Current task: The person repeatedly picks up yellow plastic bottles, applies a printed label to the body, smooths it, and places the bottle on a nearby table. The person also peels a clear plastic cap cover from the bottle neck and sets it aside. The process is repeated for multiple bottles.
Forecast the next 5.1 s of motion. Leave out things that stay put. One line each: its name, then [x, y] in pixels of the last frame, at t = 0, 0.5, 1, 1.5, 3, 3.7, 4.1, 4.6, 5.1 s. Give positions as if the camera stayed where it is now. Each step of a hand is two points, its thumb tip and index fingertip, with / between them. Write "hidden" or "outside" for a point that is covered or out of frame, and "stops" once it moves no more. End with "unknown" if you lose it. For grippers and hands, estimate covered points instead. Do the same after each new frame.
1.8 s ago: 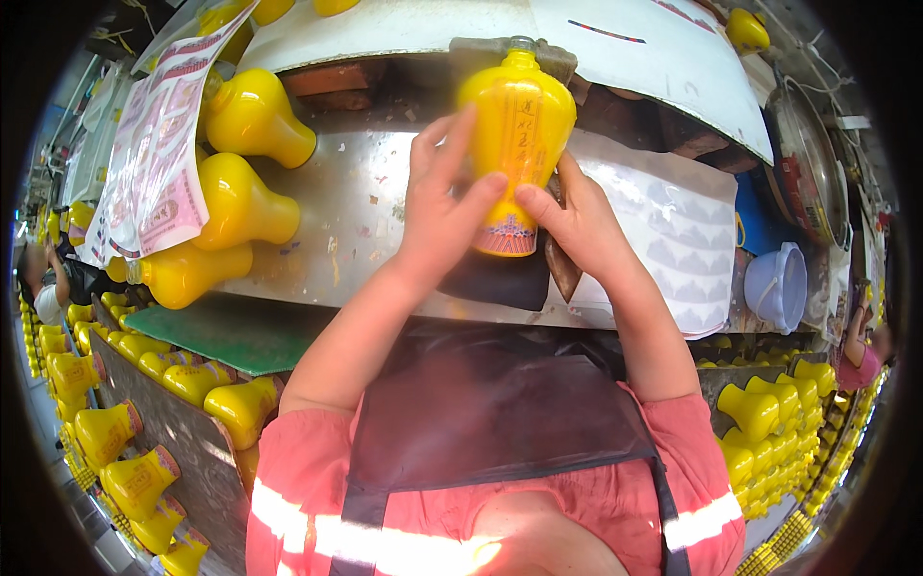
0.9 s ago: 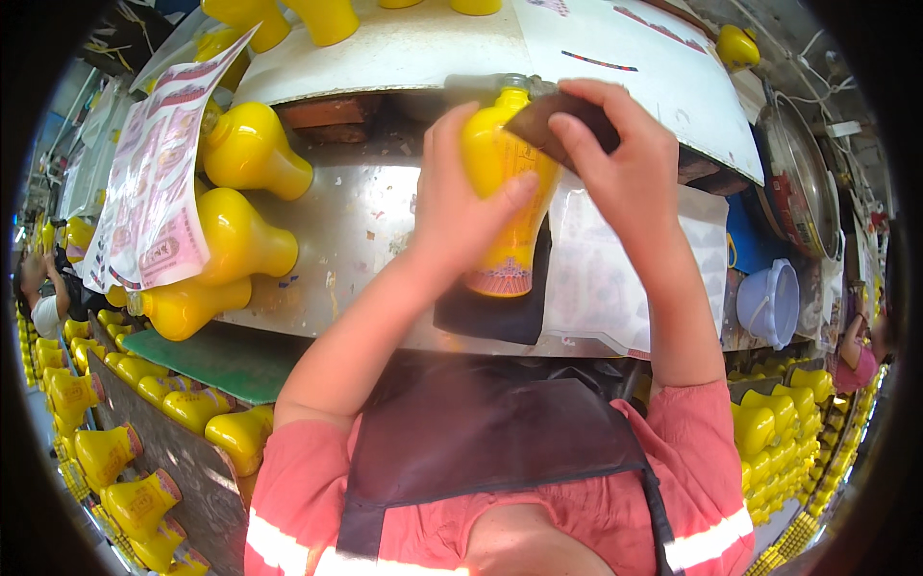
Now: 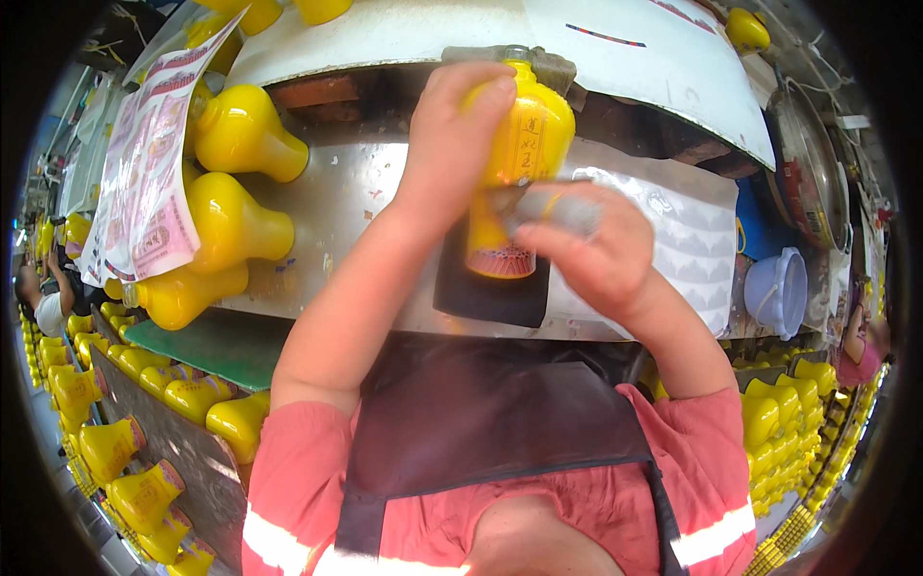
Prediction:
flat brown squeegee: [516, 199] [540, 214] [560, 227] [566, 121] [509, 226] [588, 211] [554, 251] [560, 253] [670, 107]
left hand: [499, 85]/[498, 74] [528, 90]/[504, 71] [472, 82]/[483, 71] [484, 106]/[480, 79] [431, 103]/[499, 108] [377, 104]/[422, 100] [490, 149]/[450, 104] [491, 156]/[441, 107] [496, 181]/[444, 116]
right hand: [539, 232]/[527, 218] [498, 262]/[482, 253] [559, 233]/[570, 217] [574, 117]/[584, 95] [539, 220]/[533, 217] [605, 191]/[599, 167] [531, 185]/[548, 136] [543, 175]/[559, 122] [657, 44]/[652, 42]

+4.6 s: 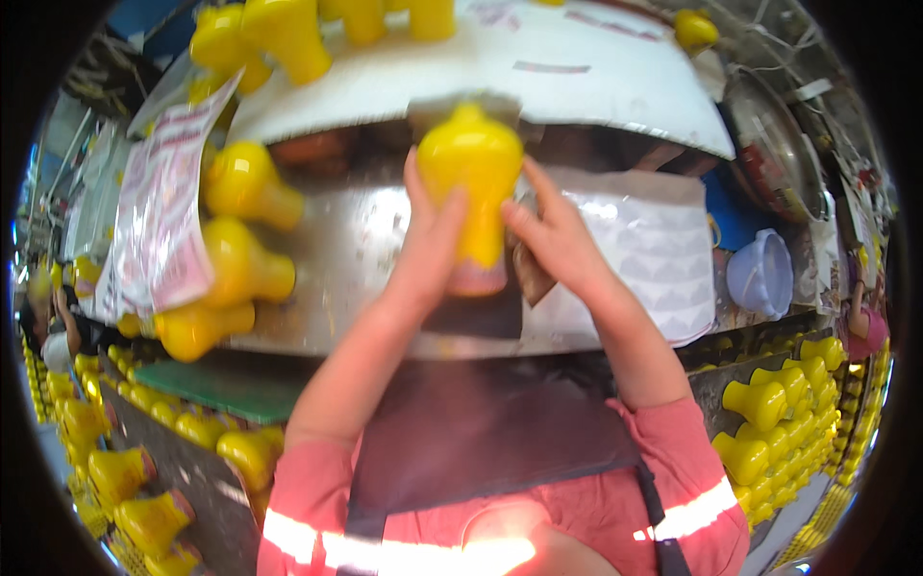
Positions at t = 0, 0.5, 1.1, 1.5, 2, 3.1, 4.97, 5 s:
yellow vase-shaped bottle: [473, 192] [471, 200] [480, 207] [483, 207] [479, 195] [471, 197] [480, 196] [480, 196]
flat brown squeegee: [532, 271] [621, 122] [548, 53] [548, 53] [568, 64] [627, 321] [537, 282] [533, 281]
purple lotus flower decal: [493, 16] [493, 16] [493, 16] [499, 17] [474, 36] [516, 304] [486, 202] [486, 202]
left hand: [458, 191]/[415, 153] [467, 213]/[419, 161] [481, 232]/[424, 172] [482, 233]/[429, 173] [468, 157]/[449, 105] [496, 234]/[504, 218] [476, 215]/[465, 146] [479, 212]/[473, 146]
right hand: [507, 203]/[519, 154] [600, 65]/[597, 64] [518, 32]/[519, 26] [523, 30]/[528, 30] [506, 43]/[505, 54] [547, 242]/[540, 218] [505, 212]/[529, 150] [501, 215]/[529, 148]

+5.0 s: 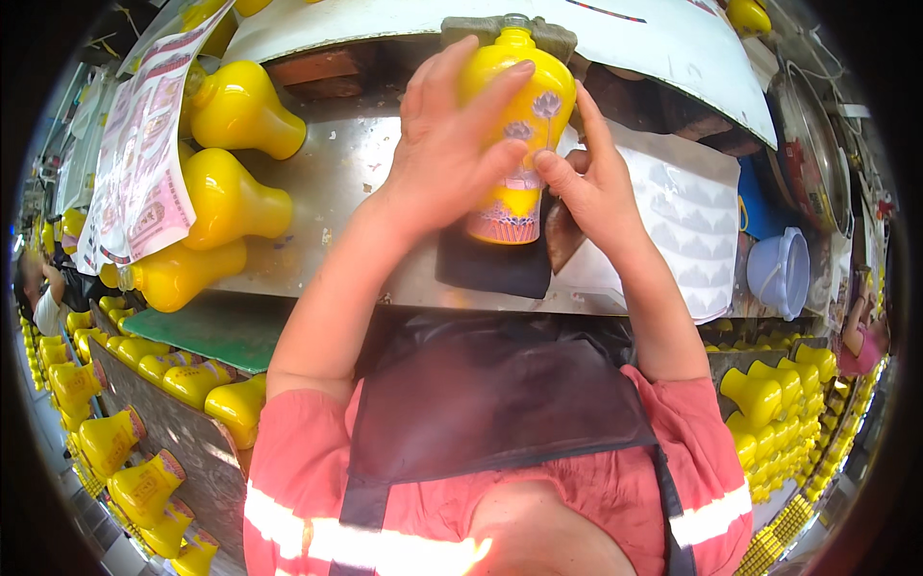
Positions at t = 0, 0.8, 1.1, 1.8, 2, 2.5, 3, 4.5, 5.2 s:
flat brown squeegee: [564, 235] [556, 243] [560, 239] [561, 208] [558, 199] [570, 230] [556, 234] [562, 243] [563, 188]
purple lotus flower decal: [529, 140] [514, 137] [522, 138] [514, 142] [510, 146] [524, 139] [522, 136] [512, 136] [511, 141]
left hand: [514, 151]/[516, 75] [506, 145]/[509, 72] [517, 151]/[541, 92] [460, 55]/[487, 40] [494, 65]/[497, 44] [505, 117]/[477, 42] [510, 127]/[466, 50] [510, 171]/[462, 61] [527, 167]/[500, 66]
right hand: [538, 157]/[572, 89] [528, 167]/[571, 93] [527, 167]/[572, 88] [533, 117]/[558, 67] [525, 100]/[550, 56] [525, 148]/[565, 85] [521, 154]/[564, 81] [527, 165]/[566, 93] [522, 94]/[545, 61]

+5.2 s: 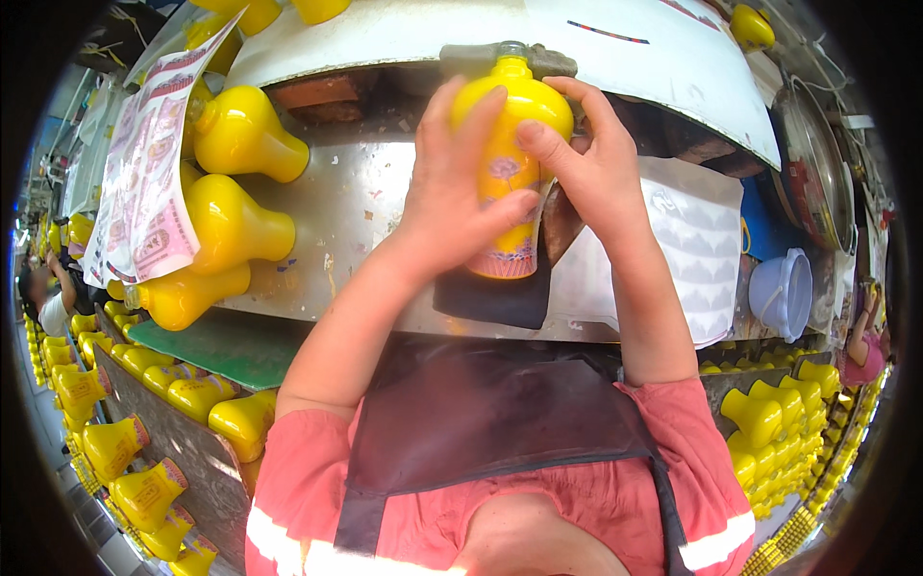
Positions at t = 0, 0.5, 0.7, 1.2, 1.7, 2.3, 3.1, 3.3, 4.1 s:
flat brown squeegee: [561, 220] [615, 137] [513, 155] [544, 226] [556, 257] [561, 258] [560, 221] [590, 226] [565, 257]
purple lotus flower decal: [509, 173] [521, 171] [515, 192] [523, 170] [515, 168] [513, 165] stops
left hand: [526, 198]/[498, 96] [529, 197]/[499, 92] [533, 196]/[476, 80] [501, 150]/[456, 83] [497, 181]/[486, 101] [505, 183]/[483, 97] [523, 207]/[483, 95] [506, 194]/[446, 96] [472, 192]/[442, 120]
right hand: [520, 126]/[545, 88] [604, 58]/[572, 68] [539, 154]/[521, 118] [566, 233]/[561, 209] [518, 192]/[565, 112] [523, 198]/[556, 118] [531, 144]/[559, 87] [561, 148]/[558, 108] [536, 189]/[569, 123]

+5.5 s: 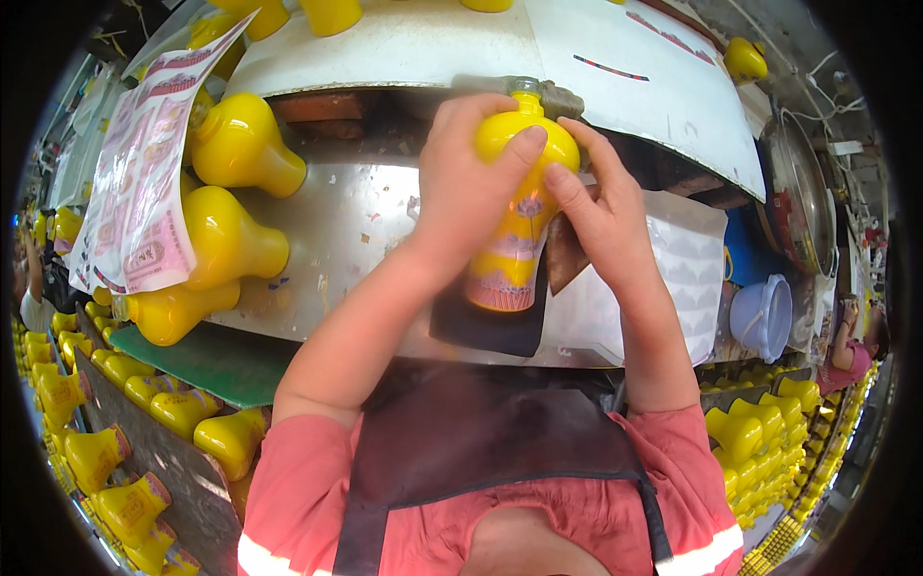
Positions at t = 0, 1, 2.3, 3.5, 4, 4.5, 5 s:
flat brown squeegee: [565, 256] [559, 246] [591, 248] [592, 250] [575, 105] [525, 181] [528, 240]
purple lotus flower decal: [522, 213] [525, 219] [525, 216] [527, 207] [540, 211] [515, 238] [515, 204]
left hand: [532, 135]/[508, 110] [527, 196]/[481, 111] [513, 126]/[509, 102] [507, 202]/[474, 112] [520, 213]/[479, 109] [498, 106]/[511, 93] [492, 126]/[494, 106]
right hand: [548, 174]/[564, 127] [547, 182]/[522, 140] [545, 191]/[533, 121] [564, 180]/[559, 125] [574, 98]/[576, 65] [545, 220]/[535, 213] [557, 259]/[554, 257]

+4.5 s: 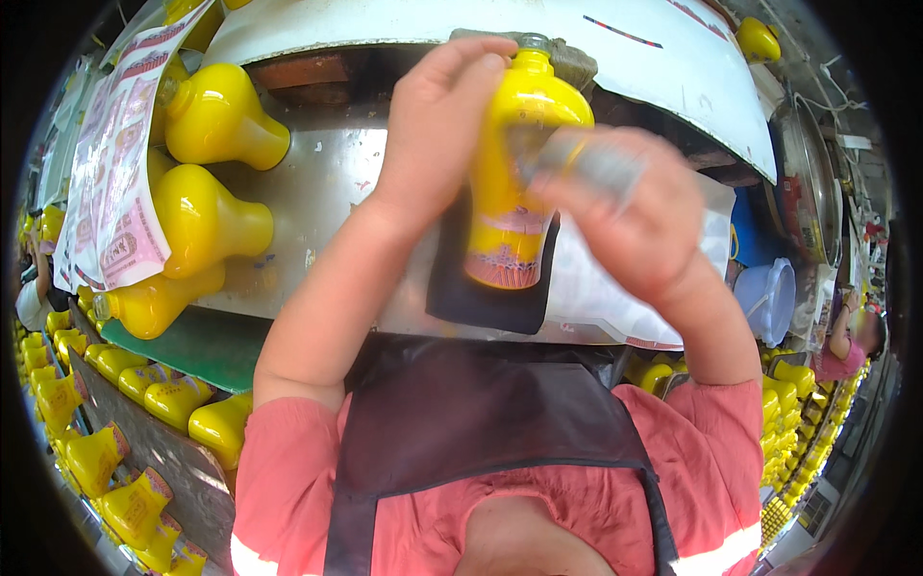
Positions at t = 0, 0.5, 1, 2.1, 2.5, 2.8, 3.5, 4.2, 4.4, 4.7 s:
yellow vase-shaped bottle: [516, 170] [512, 164] [508, 160] [511, 159] [512, 161] [518, 159] [521, 139] [511, 148] [509, 150] [508, 156]
flat brown squeegee: [534, 147] [534, 212] [579, 245] [564, 253] [553, 118] [592, 97] [597, 133] [554, 99] [524, 163] [529, 109]
purple lotus flower decal: [519, 209] [514, 167] [508, 163] [500, 158] [506, 164] [510, 159] [523, 140] [513, 141] [517, 126] [513, 163]
left hand: [502, 63]/[515, 51] [495, 85]/[496, 65] [508, 170]/[440, 84] [532, 206]/[446, 99] [537, 207]/[445, 104] [529, 200]/[443, 103] [528, 208]/[460, 126] [493, 275]/[456, 211] [490, 299]/[479, 257] [470, 335]/[469, 295]
right hand: [554, 191]/[545, 183] [565, 233]/[564, 232] [584, 198]/[586, 159] [555, 179]/[579, 116] [566, 129]/[577, 83] [601, 117]/[601, 90] [589, 142]/[608, 109] [563, 100]/[546, 82] [536, 172]/[520, 167] [539, 109]/[515, 64]

